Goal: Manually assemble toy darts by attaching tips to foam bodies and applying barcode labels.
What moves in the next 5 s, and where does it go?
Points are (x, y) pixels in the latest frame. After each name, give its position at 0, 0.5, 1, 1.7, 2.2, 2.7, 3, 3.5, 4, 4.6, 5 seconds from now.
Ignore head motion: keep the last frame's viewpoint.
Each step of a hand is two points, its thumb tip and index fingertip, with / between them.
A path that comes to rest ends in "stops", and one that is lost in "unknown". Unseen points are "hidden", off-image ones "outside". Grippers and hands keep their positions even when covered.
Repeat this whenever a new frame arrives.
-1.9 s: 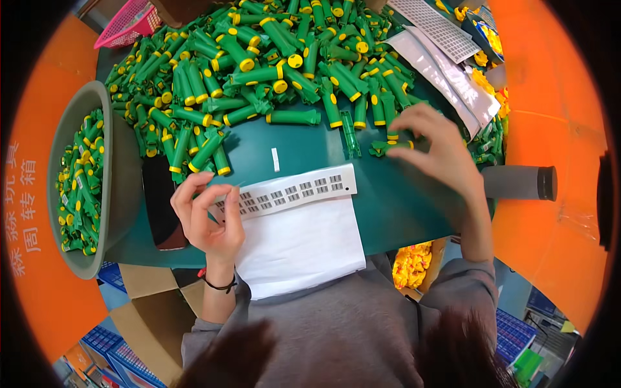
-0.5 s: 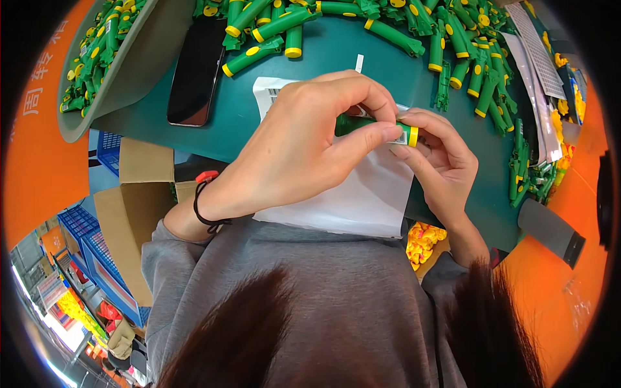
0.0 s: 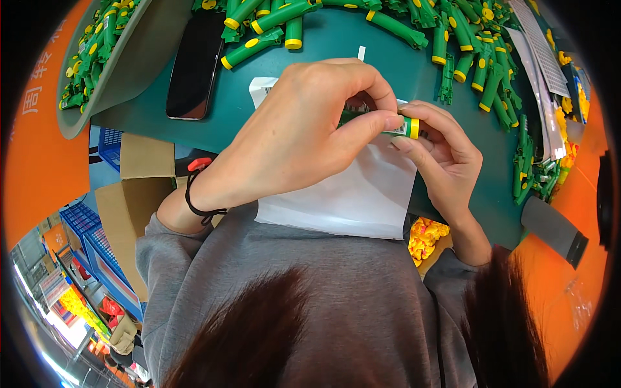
barcode label strip: (264, 94) (264, 94) (264, 94) (353, 105) (365, 111) (380, 118) (388, 125) (384, 127) (388, 136) stops
white paper sheet: (349, 194) (349, 194) (349, 194) (334, 169) (349, 179) (358, 190) stops
green dart with yellow tip: (378, 122) (381, 119) (382, 108) hidden hidden hidden hidden hidden hidden hidden hidden
green dart with yellow tip: (491, 88) (491, 88) (491, 88) (491, 88) (491, 88) (491, 88) (491, 88) (482, 86) (374, 105) (383, 112) (386, 112)
left hand: (381, 121)/(378, 112) (388, 116)/(380, 106) (409, 111)/(392, 110) (293, 103)/(282, 76) (341, 108)/(352, 90) (356, 130)/(367, 121) (368, 130)/(374, 120) (360, 130)/(365, 119) (377, 109)/(384, 98) (390, 110)/(387, 101) (393, 110)/(390, 100)
right hand: (397, 147)/(405, 107) (399, 143)/(404, 104) (413, 133)/(422, 95) (427, 120)/(442, 92) (384, 114)/(381, 90) (375, 113)/(378, 91) (483, 104)/(503, 108) (476, 112)/(488, 89) (401, 132)/(408, 100) (408, 135)/(416, 99) (410, 135)/(420, 101)

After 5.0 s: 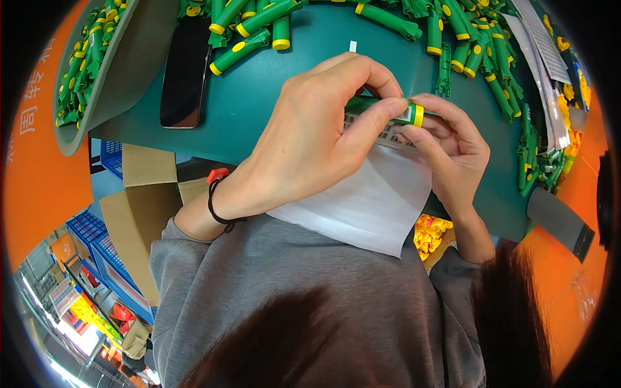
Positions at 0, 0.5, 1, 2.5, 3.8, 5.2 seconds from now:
barcode label strip: (385, 136) (385, 136) (355, 114) (390, 132) stops
green dart with yellow tip: (475, 58) (475, 58) (475, 58) (417, 96) (399, 107) (397, 113)
left hand: (388, 107)/(385, 97) (406, 111)/(394, 109) (215, 36)/(203, 21) (372, 110)/(375, 86) (403, 110)/(402, 96) (422, 116)/(391, 120)
right hand: (409, 132)/(417, 95) (405, 137)/(410, 99) (391, 118)/(394, 102) (428, 114)/(434, 77) (411, 135)/(425, 95) (413, 135)/(428, 92)

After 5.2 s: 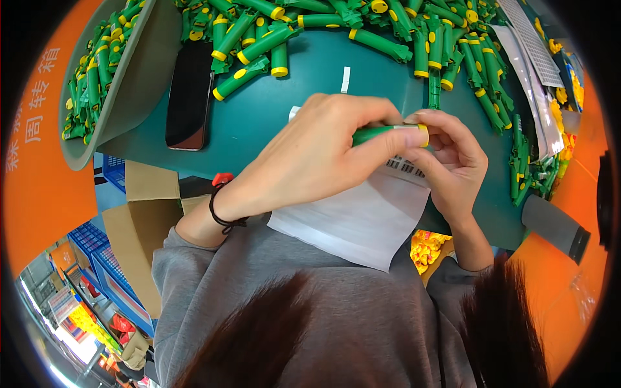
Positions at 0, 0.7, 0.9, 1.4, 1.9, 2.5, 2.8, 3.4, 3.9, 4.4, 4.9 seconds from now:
barcode label strip: (403, 166) (352, 136) (349, 136) (361, 138) (393, 163) (393, 163) (393, 163) (393, 163) (393, 163) (371, 149) (316, 126)
green dart with yellow tip: (489, 110) (489, 110) (489, 110) (489, 110) (485, 97) (378, 134) (378, 135) (383, 135) (326, 72) hidden hidden
left hand: (408, 139)/(380, 143) (227, 79)/(225, 61) (310, 125)/(315, 112) (301, 134)/(306, 123) (340, 161)/(341, 153) (380, 137)/(380, 128) (379, 137)/(379, 127) (386, 131)/(379, 122) (341, 64)/(343, 81) (297, 120)/(303, 93) (400, 158)/(416, 144)
right hand: (402, 155)/(415, 114) (384, 134)/(385, 124) (383, 131)/(382, 123) (377, 136)/(378, 126) (473, 111)/(481, 97) (402, 152)/(407, 111) (402, 153)/(406, 114) (405, 152)/(410, 112) (422, 145)/(425, 105) (439, 175)/(460, 141) (427, 167)/(433, 137)

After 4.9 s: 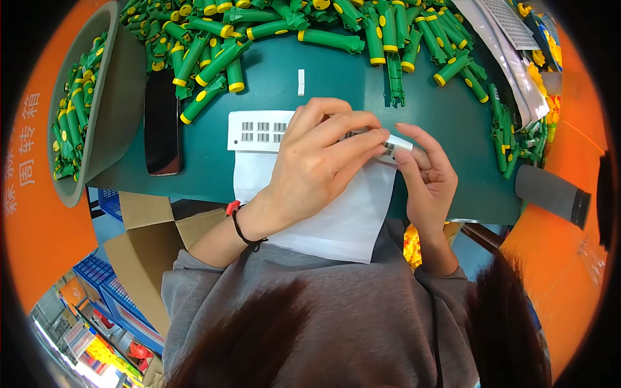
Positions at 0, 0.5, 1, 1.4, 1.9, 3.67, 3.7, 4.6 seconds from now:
barcode label strip: (277, 133) (274, 134) (329, 134) (329, 134) (276, 125) (314, 130) stops
green dart with yellow tip: (452, 69) (452, 69) (431, 91) (410, 84) (438, 107) (371, 117) (371, 117) (370, 122)
left hand: (369, 150)/(381, 133) (359, 139)/(362, 131) (339, 102)/(336, 89) (332, 105)/(334, 92) (361, 132)/(368, 112) (350, 111)/(351, 103) (356, 115)/(355, 107) (363, 120)/(363, 113)
right hand: (399, 154)/(402, 123) (426, 119)/(421, 95) (440, 98)/(441, 66) (430, 98)/(415, 72) (467, 90)/(442, 76) (394, 140)/(396, 103) stops

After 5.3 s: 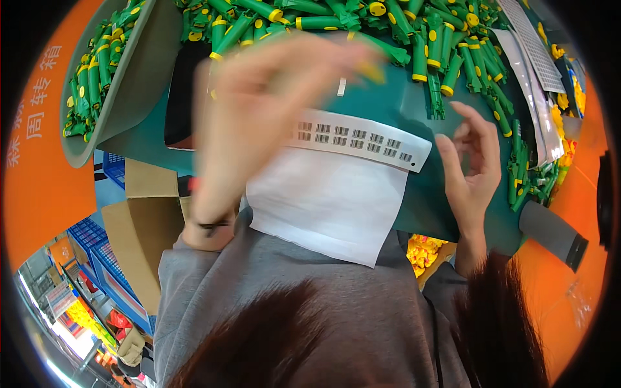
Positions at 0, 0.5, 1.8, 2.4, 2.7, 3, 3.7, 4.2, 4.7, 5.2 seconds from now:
barcode label strip: (344, 137) (275, 128) (348, 137) (366, 142) (398, 165) stops
green dart with yellow tip: (451, 76) (451, 76) (451, 76) (451, 76) (451, 76) (477, 92) (403, 132) (403, 134) (403, 136) (396, 133)
left hand: (323, 58)/(332, 56) (366, 135)/(378, 108) (373, 145)/(390, 134) (370, 140)/(377, 130) (362, 125)/(363, 117) (363, 127)/(361, 117) (400, 125)/(403, 114) (409, 130)/(406, 117) (410, 134)/(405, 121) (430, 126)/(408, 138)
right hand: (438, 142)/(454, 107) (403, 147)/(406, 111) (410, 143)/(398, 110) (419, 133)/(407, 106) (475, 88)/(459, 64) (467, 109)/(471, 81) (417, 157)/(429, 118) (415, 158)/(423, 117) (413, 158)/(421, 117) (424, 150)/(437, 110)

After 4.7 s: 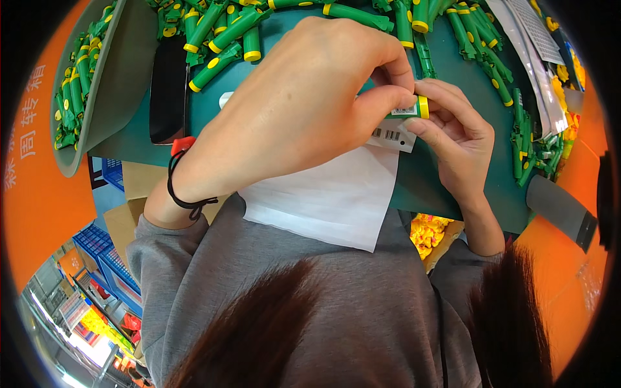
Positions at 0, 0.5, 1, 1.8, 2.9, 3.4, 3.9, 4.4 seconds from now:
barcode label strip: (390, 136) (390, 136) (317, 118) (262, 106) (270, 94) (255, 111) stops
green dart with yellow tip: (500, 87) (500, 87) (500, 87) (500, 87) (500, 87) (499, 88) (406, 90) (407, 103)
left hand: (399, 99)/(392, 86) (417, 86)/(397, 106) (203, 67)/(193, 33) (365, 117)/(381, 95) (370, 109)/(374, 96) (354, 93)/(352, 84) (392, 90)/(396, 81) (413, 103)/(412, 93)
right hand: (406, 128)/(411, 83) (417, 119)/(427, 75) (407, 133)/(403, 85) (402, 119)/(399, 84) (404, 110)/(400, 80) (504, 95)/(514, 88) (420, 119)/(420, 86) (418, 130)/(432, 90)

